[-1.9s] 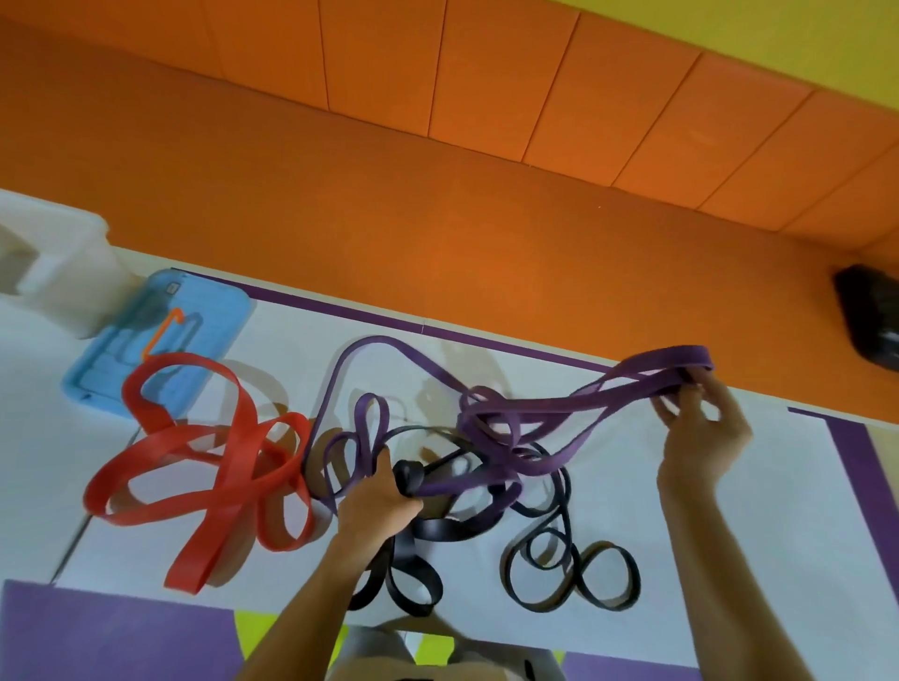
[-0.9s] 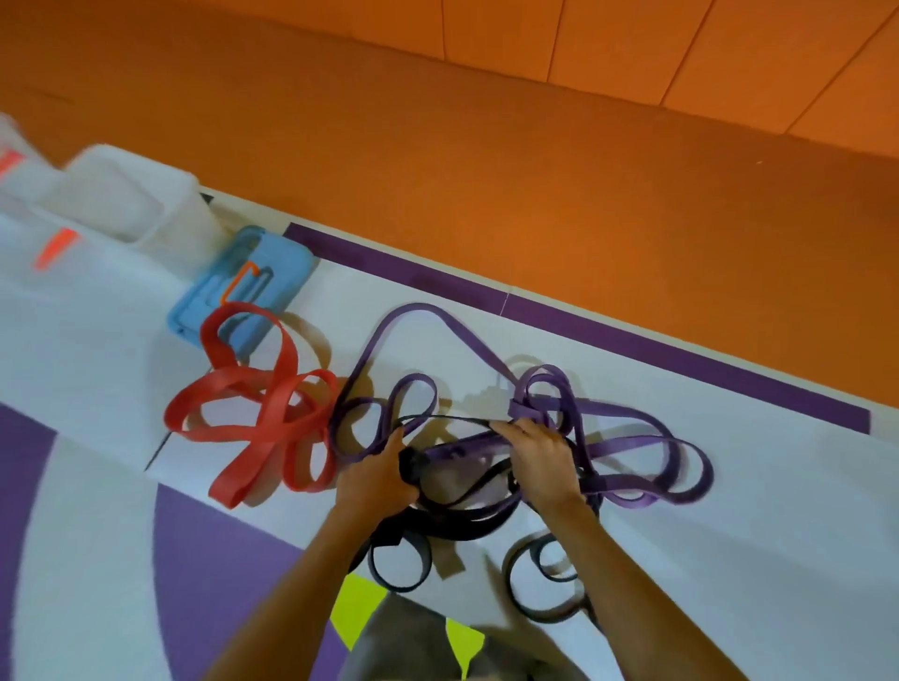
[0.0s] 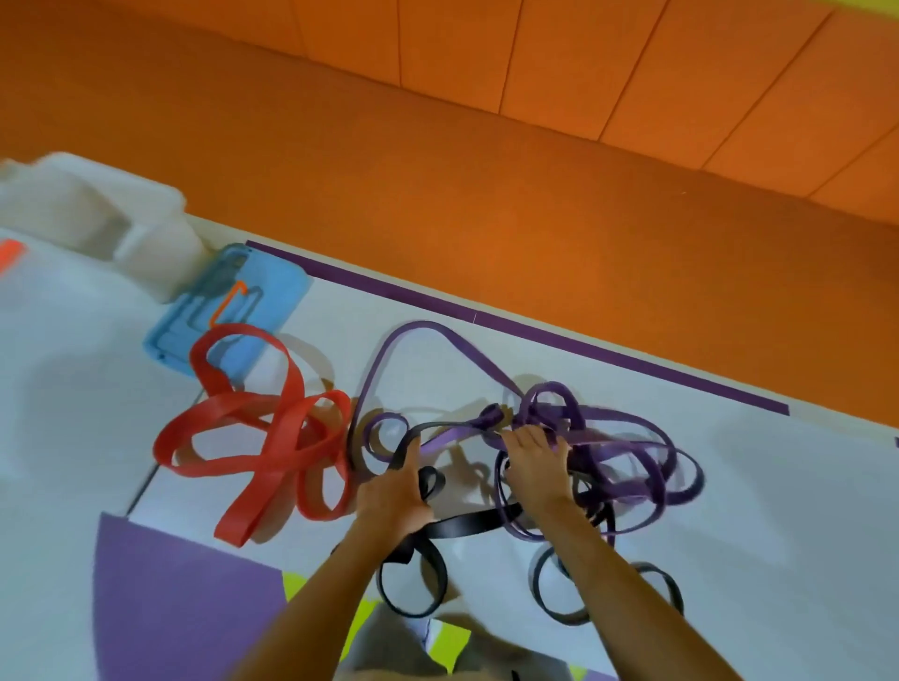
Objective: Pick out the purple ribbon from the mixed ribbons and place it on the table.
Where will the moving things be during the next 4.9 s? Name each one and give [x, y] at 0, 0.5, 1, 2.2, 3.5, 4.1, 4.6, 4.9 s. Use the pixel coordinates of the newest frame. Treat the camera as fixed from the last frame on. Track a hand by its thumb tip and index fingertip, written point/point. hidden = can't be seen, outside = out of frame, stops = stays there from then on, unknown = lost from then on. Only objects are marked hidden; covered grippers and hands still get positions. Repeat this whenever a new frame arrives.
purple ribbon: [562, 435] [550, 447] [580, 441] [577, 451] [601, 466] [592, 467] [608, 482] [599, 483]
black ribbon: [471, 522] [475, 515] [467, 519] [442, 508] [446, 505] [452, 490] [455, 502] [443, 503]
left hand: [424, 502]/[413, 422] [415, 482]/[405, 407] [417, 491]/[409, 414] [413, 491]/[402, 407] [420, 471]/[421, 392] [408, 451]/[409, 373] [425, 460]/[427, 382] [423, 465]/[433, 383]
right hand: [514, 459]/[505, 421] [612, 486]/[621, 479] [539, 473]/[516, 442] [459, 462]/[449, 447] [480, 480]/[458, 457] [574, 528]/[573, 536] [511, 483]/[499, 470] [504, 481]/[491, 445]

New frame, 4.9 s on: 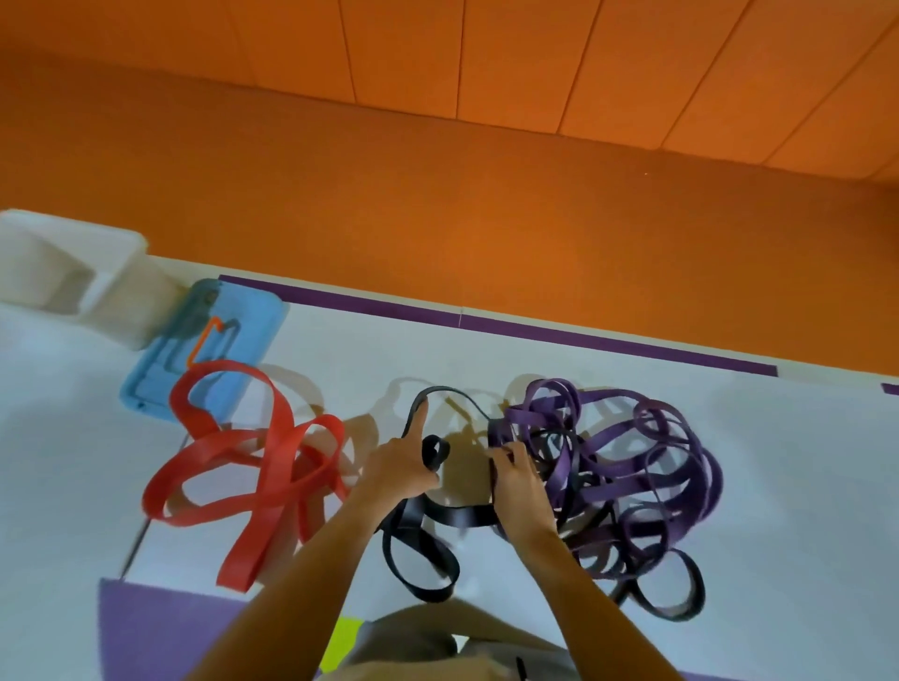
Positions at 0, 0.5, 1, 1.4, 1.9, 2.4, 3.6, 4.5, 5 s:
purple ribbon: [604, 470] [611, 464] [605, 464] [614, 465] [635, 459] [631, 473] [669, 476] [691, 467] [674, 474]
black ribbon: [449, 515] [467, 518] [467, 508] [489, 512] [514, 516] [510, 529] [514, 540] [515, 524] [512, 524]
left hand: [425, 479]/[425, 394] [442, 472]/[442, 392] [434, 451]/[413, 384] [445, 485]/[434, 409] [492, 525]/[491, 470] [513, 527]/[520, 484] [628, 490]/[624, 475] [528, 490]/[514, 459] [570, 466]/[507, 455]
right hand: [509, 482]/[492, 447] [520, 512]/[529, 487] [603, 520]/[592, 500] [727, 489]/[736, 473] [578, 487]/[585, 451] [713, 474]/[708, 459] [657, 496]/[655, 474] [580, 495]/[583, 463] [696, 508]/[664, 466]

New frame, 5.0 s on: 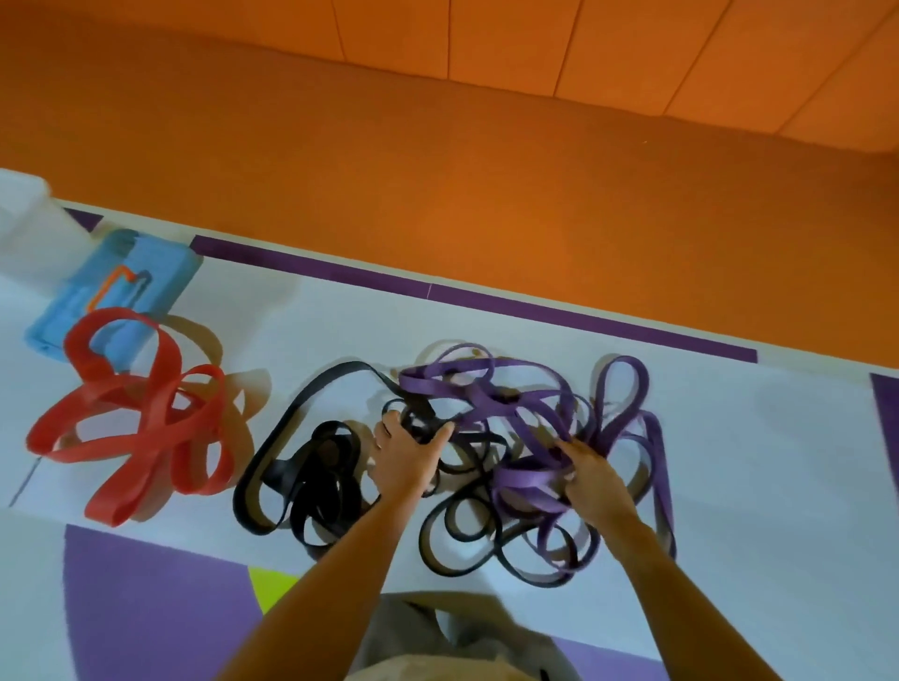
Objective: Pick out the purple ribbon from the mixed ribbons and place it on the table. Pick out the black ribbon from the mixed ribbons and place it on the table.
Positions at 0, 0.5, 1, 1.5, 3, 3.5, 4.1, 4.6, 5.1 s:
purple ribbon: [555, 442] [562, 436] [565, 449] [586, 453] [568, 458] stops
black ribbon: [358, 477] [356, 480] [364, 495] [378, 495] [292, 456] [281, 459] [305, 473] [306, 473] [269, 495]
left hand: [448, 428]/[394, 415] [399, 440]/[372, 409] [444, 508]/[435, 472] [430, 516]/[430, 484] [331, 469]/[313, 413] [294, 417]/[257, 382] [317, 441]/[305, 419] [340, 462]/[335, 443] [297, 467]/[297, 447]
right hand: [571, 477]/[550, 435] [558, 456]/[579, 434] [545, 511]/[552, 489] [594, 516]/[586, 471] [354, 432]/[393, 413] [343, 490]/[383, 449] [361, 483]/[388, 435] [332, 486]/[355, 448] [295, 481]/[331, 413]

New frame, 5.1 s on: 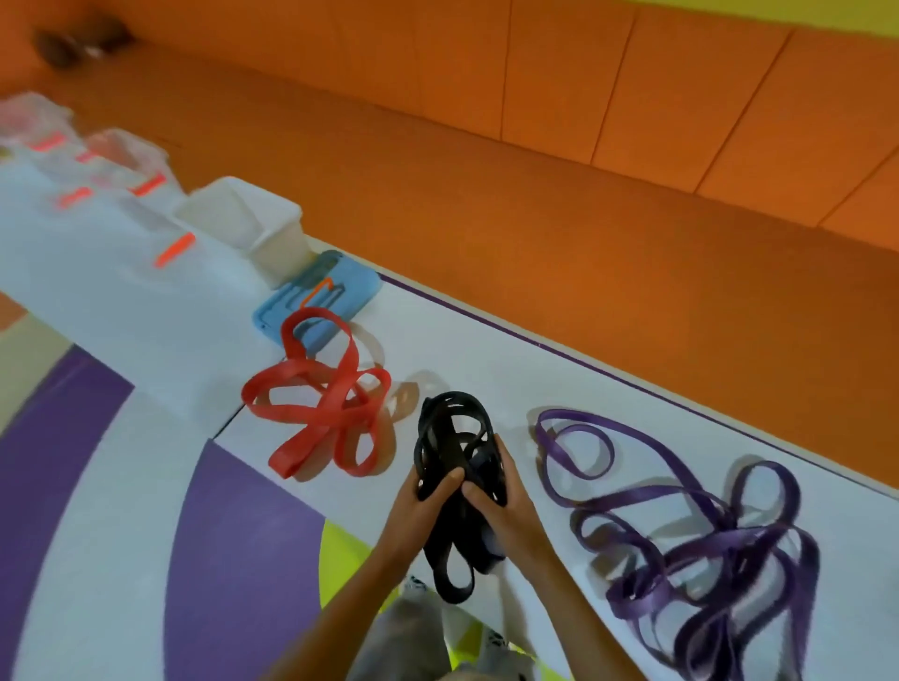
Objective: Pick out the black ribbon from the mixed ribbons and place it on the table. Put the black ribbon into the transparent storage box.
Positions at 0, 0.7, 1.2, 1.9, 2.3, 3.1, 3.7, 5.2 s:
black ribbon: [458, 484] outside outside outside outside outside outside outside
left hand: [463, 471]/[461, 454] [102, 442]/[112, 416] outside outside outside outside outside outside
right hand: [459, 482]/[488, 435] [126, 442]/[160, 384] outside outside outside outside outside outside

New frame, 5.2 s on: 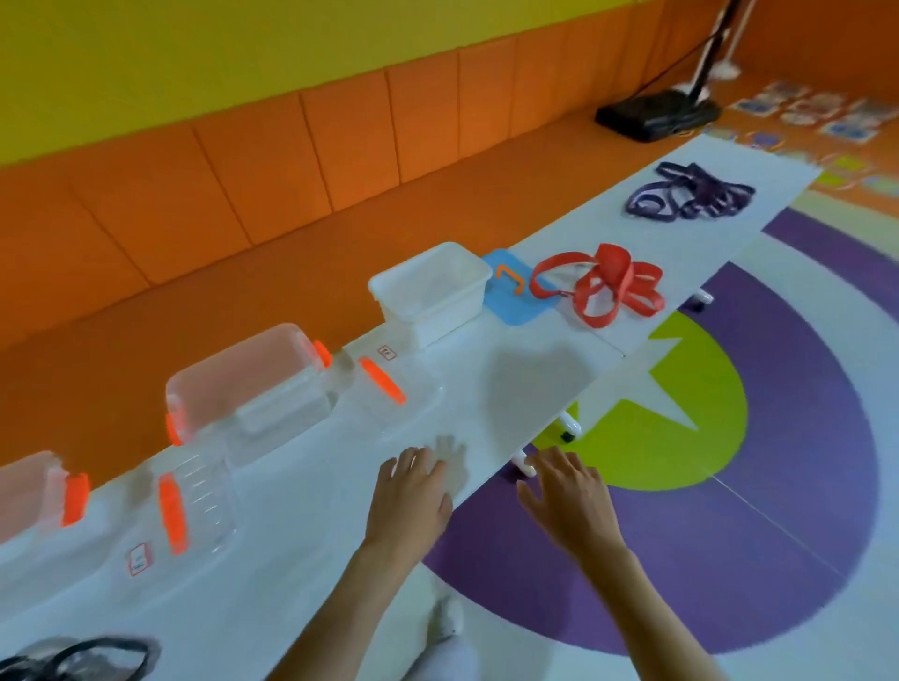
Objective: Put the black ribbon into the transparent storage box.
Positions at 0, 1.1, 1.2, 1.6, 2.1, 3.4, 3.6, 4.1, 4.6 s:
purple ribbon: [691, 192] [691, 192] [691, 192] [691, 192] [691, 192] [701, 190] [706, 184] [735, 173] [773, 156]
left hand: [446, 487]/[445, 464] [708, 271]/[699, 268] [722, 254]/[712, 252] [728, 216]/[719, 214] [702, 189]/[679, 176] [708, 187]/[677, 189] [713, 181]/[691, 173] [734, 167]/[707, 161] [775, 138]/[749, 136]
right hand: [523, 484]/[529, 469] [750, 269]/[749, 267] [767, 258]/[764, 255] [776, 213]/[773, 213] [760, 179]/[758, 174] [709, 174]/[697, 175] [709, 169]/[694, 171] [730, 158]/[713, 148] [775, 130]/[737, 127]

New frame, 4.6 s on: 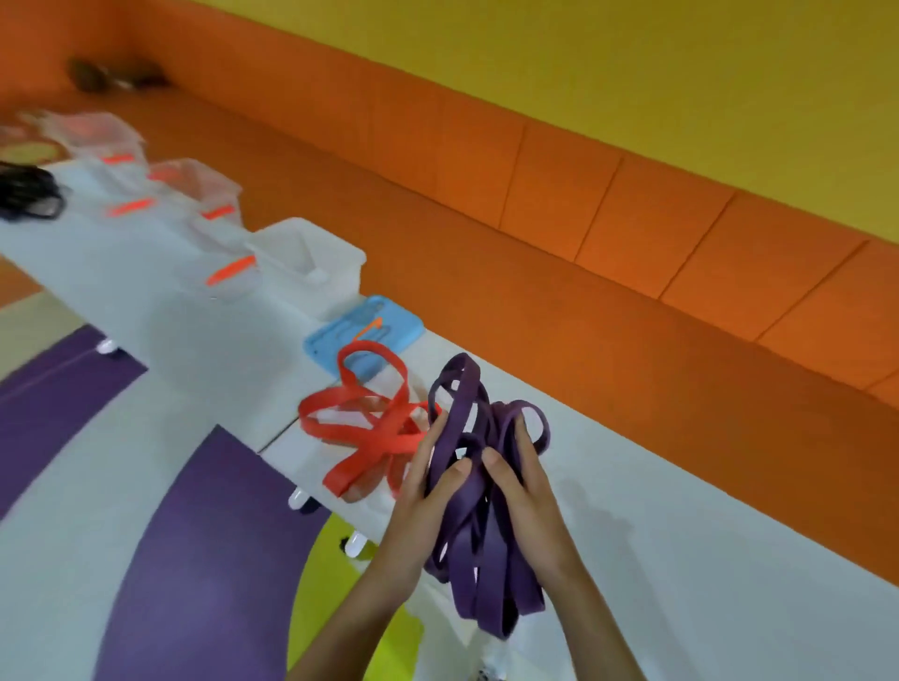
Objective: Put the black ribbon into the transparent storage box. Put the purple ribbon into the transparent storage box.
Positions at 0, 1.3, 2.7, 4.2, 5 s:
purple ribbon: [478, 498] [1, 280] [61, 225] [42, 204] hidden
left hand: [470, 461]/[451, 410] outside [72, 250]/[104, 229] [94, 263]/[123, 261] [239, 378]/[268, 376]
right hand: [484, 453]/[502, 405] [50, 276]/[40, 248] [87, 251]/[114, 235] [100, 299]/[129, 297] [228, 418]/[259, 419]

